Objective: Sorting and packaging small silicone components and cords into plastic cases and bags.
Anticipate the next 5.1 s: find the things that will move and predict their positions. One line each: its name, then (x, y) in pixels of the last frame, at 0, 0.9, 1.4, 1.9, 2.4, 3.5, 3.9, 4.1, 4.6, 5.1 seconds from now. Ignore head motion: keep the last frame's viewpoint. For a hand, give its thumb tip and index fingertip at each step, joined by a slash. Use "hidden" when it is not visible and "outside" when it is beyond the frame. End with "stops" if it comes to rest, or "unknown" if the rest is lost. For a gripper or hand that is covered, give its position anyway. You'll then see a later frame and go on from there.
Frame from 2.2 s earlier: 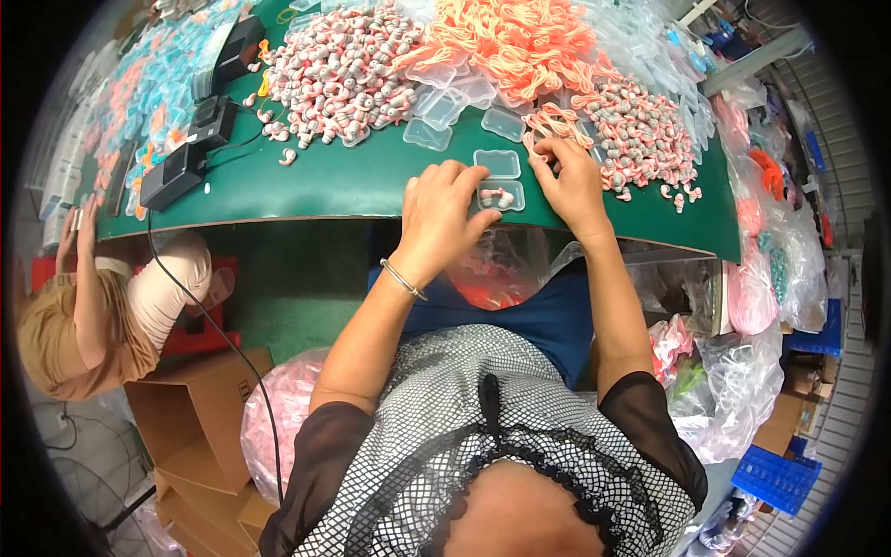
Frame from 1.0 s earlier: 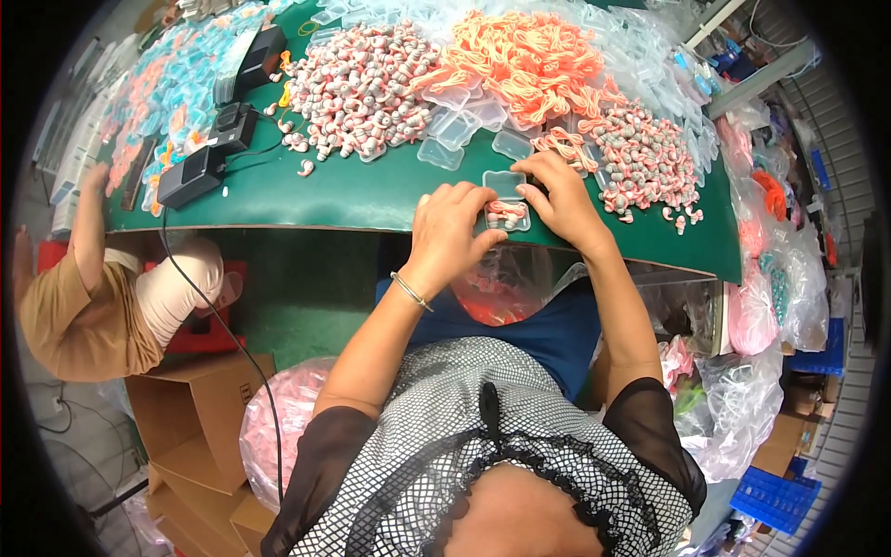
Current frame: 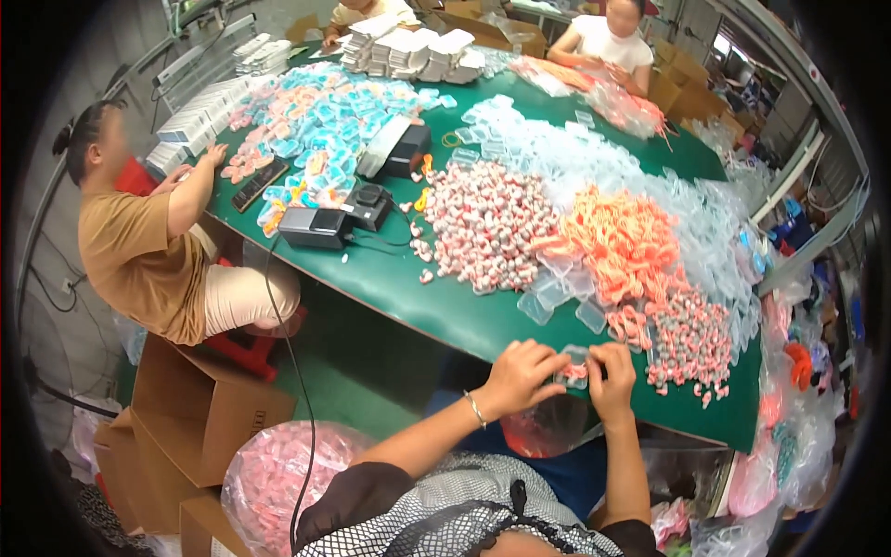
left hand: (561, 391)/(566, 359) (566, 373)/(567, 353) (570, 376)/(570, 363) (555, 367)/(556, 344) (551, 361)/(553, 351) (490, 293)/(496, 278) (489, 288)/(495, 281) (509, 303)/(515, 294) (535, 332)/(537, 324) (531, 335)/(534, 327)
right hand: (591, 358)/(595, 351) (576, 378)/(582, 360) (575, 379)/(582, 366) (547, 429)/(552, 423) (520, 432)/(517, 427) (550, 431)/(547, 415) (568, 409)/(565, 395) (581, 389)/(578, 377) (584, 358)/(583, 350) (581, 362)/(580, 353)

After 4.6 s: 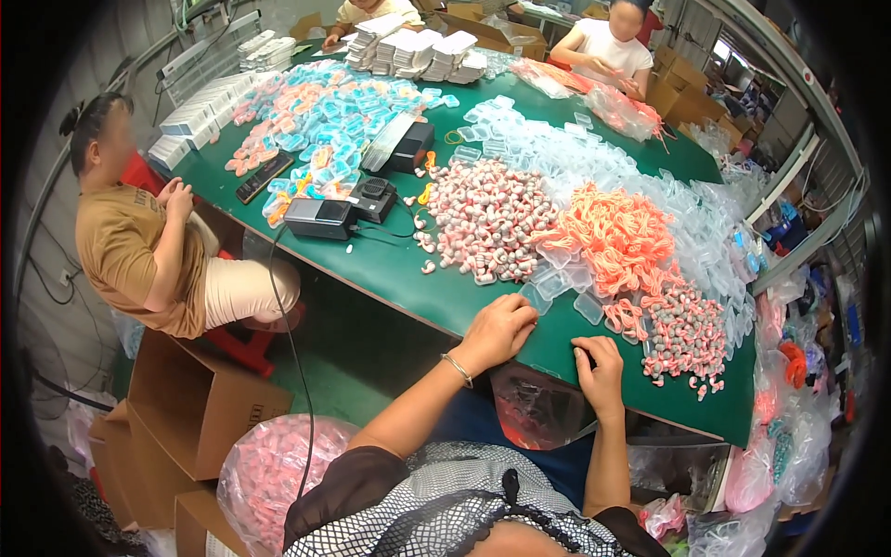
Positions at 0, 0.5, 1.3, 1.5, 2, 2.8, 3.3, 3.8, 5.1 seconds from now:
clear hinged plastic case: (590, 306) (590, 306) (587, 306) (582, 313) (570, 336) (582, 347) stops
pink and grey silicone earplug: hidden hidden hidden hidden hidden (546, 337) (556, 343) (566, 350) (572, 360)
pink and grey silicone earplug: hidden hidden hidden hidden hidden (646, 359) (630, 352) (603, 358) hidden
left hand: (531, 326)/(532, 318) (527, 328)/(530, 321) (525, 325)/(527, 319) (526, 325)/(526, 319) (525, 323)/(526, 314) (545, 336)/(545, 328) (557, 347)/(554, 340) (564, 351)/(564, 342) (567, 372)/(576, 343)
right hand: (579, 351)/(578, 343) (576, 355)/(575, 346) (587, 326)/(592, 310) (574, 336)/(581, 319) (570, 340)/(586, 310) (648, 366)/(652, 359) (632, 361)/(633, 355) (609, 355)/(609, 349) (583, 366)/(587, 360)

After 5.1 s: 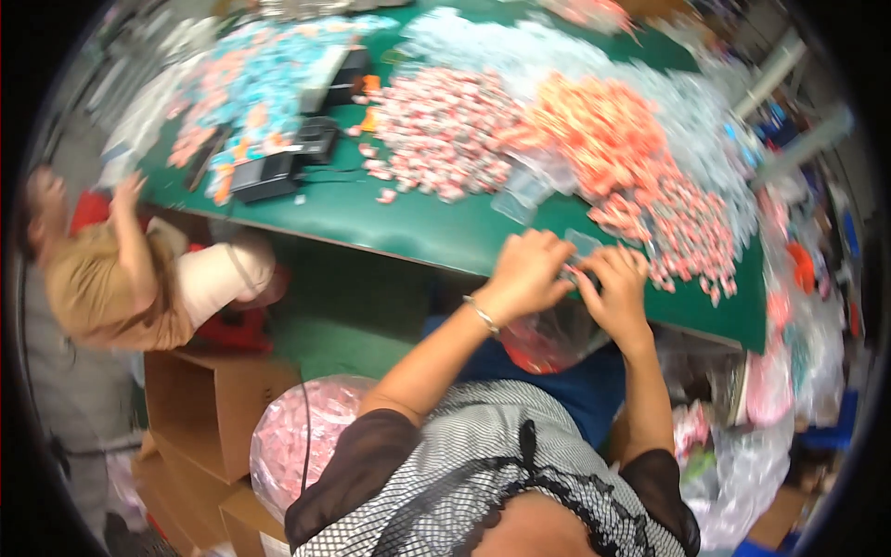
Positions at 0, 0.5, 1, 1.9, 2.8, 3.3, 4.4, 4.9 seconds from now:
clear hinged plastic case: hidden hidden hidden hidden hidden hidden (610, 209) (579, 227)
small coiled orange cord: hidden hidden hidden (598, 214) (569, 263) (570, 268) hidden hidden
left hand: (564, 284)/(568, 250) (569, 279)/(568, 247) (570, 281)/(569, 248) (561, 287)/(560, 253) (559, 286)/(557, 251) (564, 283)/(567, 242) (544, 336)/(546, 323) (560, 331)/(565, 324)
right hand: (580, 275)/(584, 269) (584, 270)/(586, 264) (584, 269)/(585, 263) (605, 221)/(607, 209) (586, 263)/(582, 249) (581, 276)/(584, 256) (607, 231)/(611, 229) (581, 248)/(586, 242)

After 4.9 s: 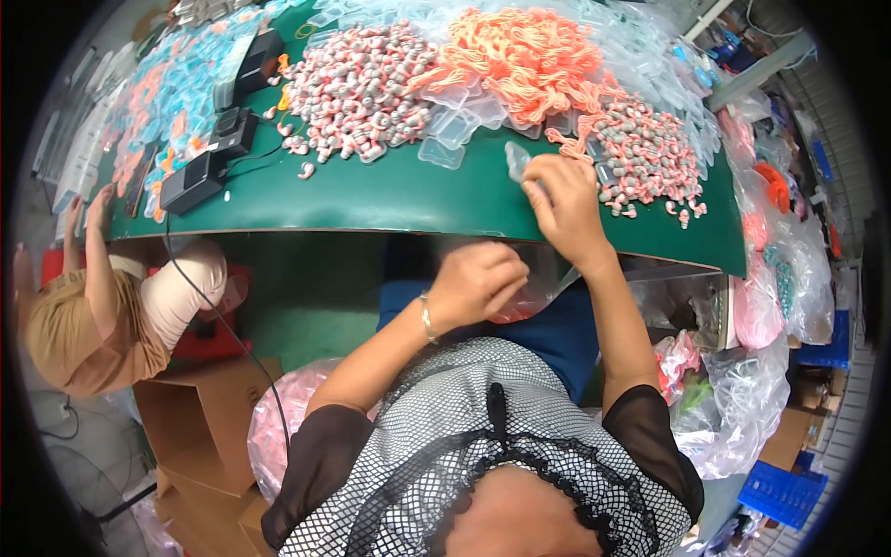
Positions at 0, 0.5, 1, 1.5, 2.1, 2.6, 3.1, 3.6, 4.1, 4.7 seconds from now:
clear hinged plastic case: (519, 163) (511, 195) stops
pink and grey silicone earplug: hidden hidden hidden hidden hidden hidden hidden (457, 188) (412, 166) (432, 177)
pink and grey silicone earplug: hidden hidden (581, 202) (559, 185) (552, 184) (553, 184) (549, 191) hidden hidden (508, 184)
left hand: (518, 278)/(522, 270) (375, 158)/(370, 153) (377, 161)/(374, 157) (357, 163)/(352, 150) (391, 151)/(383, 148) (419, 162)/(407, 158) (458, 198)/(455, 189) (443, 196)/(442, 184) (407, 173)/(402, 162) (423, 168)/(422, 162)
right hand: (526, 186)/(529, 178) (544, 199)/(545, 192) (582, 195)/(587, 186) (565, 187)/(564, 179) (561, 186)/(559, 179) (557, 184)/(558, 178) (553, 189)/(558, 186) (521, 193)/(522, 180) (459, 197)/(455, 188) (514, 199)/(514, 184)

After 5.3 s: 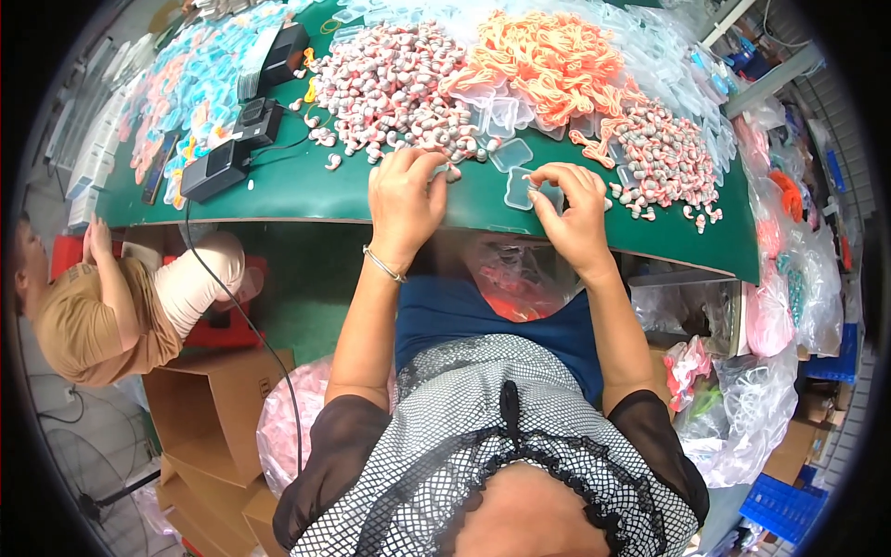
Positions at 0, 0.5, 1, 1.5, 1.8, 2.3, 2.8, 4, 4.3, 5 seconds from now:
clear hinged plastic case: (533, 192) (532, 193) (532, 193) (536, 186) (536, 189) (536, 196) (538, 200) (538, 203) (539, 207) (524, 219)
small coiled orange cord: hidden hidden hidden hidden hidden hidden (590, 152) (540, 209) (540, 210) hidden
pink and grey silicone earplug: hidden (329, 163) (372, 173) (433, 186) (472, 197) (536, 216) (534, 213) (532, 219) (532, 220) hidden
pink and grey silicone earplug: (530, 180) (547, 184) (567, 191) (560, 189) (555, 188) (549, 216) (551, 215) (552, 221) (554, 223) hidden
left hand: (443, 172)/(444, 160) (344, 163)/(340, 147) (377, 175)/(369, 164) (528, 200)/(520, 191) (526, 194)/(517, 187) (542, 217)/(531, 210) (536, 235)/(530, 195) (532, 235)/(528, 199) (535, 237)/(529, 185) (531, 232)/(517, 218)
right hand: (534, 194)/(536, 180) (562, 199)/(565, 186) (572, 200)/(573, 187) (558, 213)/(556, 200) (560, 200)/(558, 184) (555, 225)/(553, 209) (595, 163)/(595, 150) (559, 184)/(553, 164) (556, 192)/(557, 178) (534, 214)/(522, 184)

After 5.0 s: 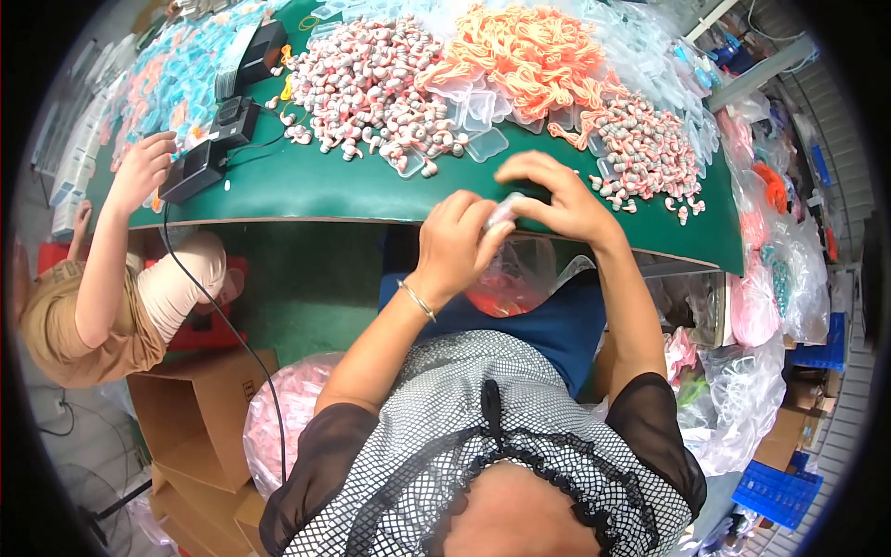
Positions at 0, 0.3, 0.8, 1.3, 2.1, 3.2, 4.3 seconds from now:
clear hinged plastic case: (503, 213) (500, 203) (513, 217) (525, 274) hidden hidden hidden
clear hinged plastic case: (486, 143) (487, 145) (486, 157) (514, 161) hidden (512, 190) (511, 193)
left hand: (509, 226)/(495, 213) (512, 244)/(511, 230) (519, 243)/(509, 207) (527, 288)/(537, 255) (381, 183)/(374, 169) (500, 208)/(497, 199) (496, 224)/(495, 190)
right hand: (512, 208)/(500, 178) (489, 177)/(488, 143) (496, 172)/(492, 143) (510, 187)/(517, 133) (481, 197)/(482, 181) (520, 215)/(522, 204) (565, 132)/(568, 132)

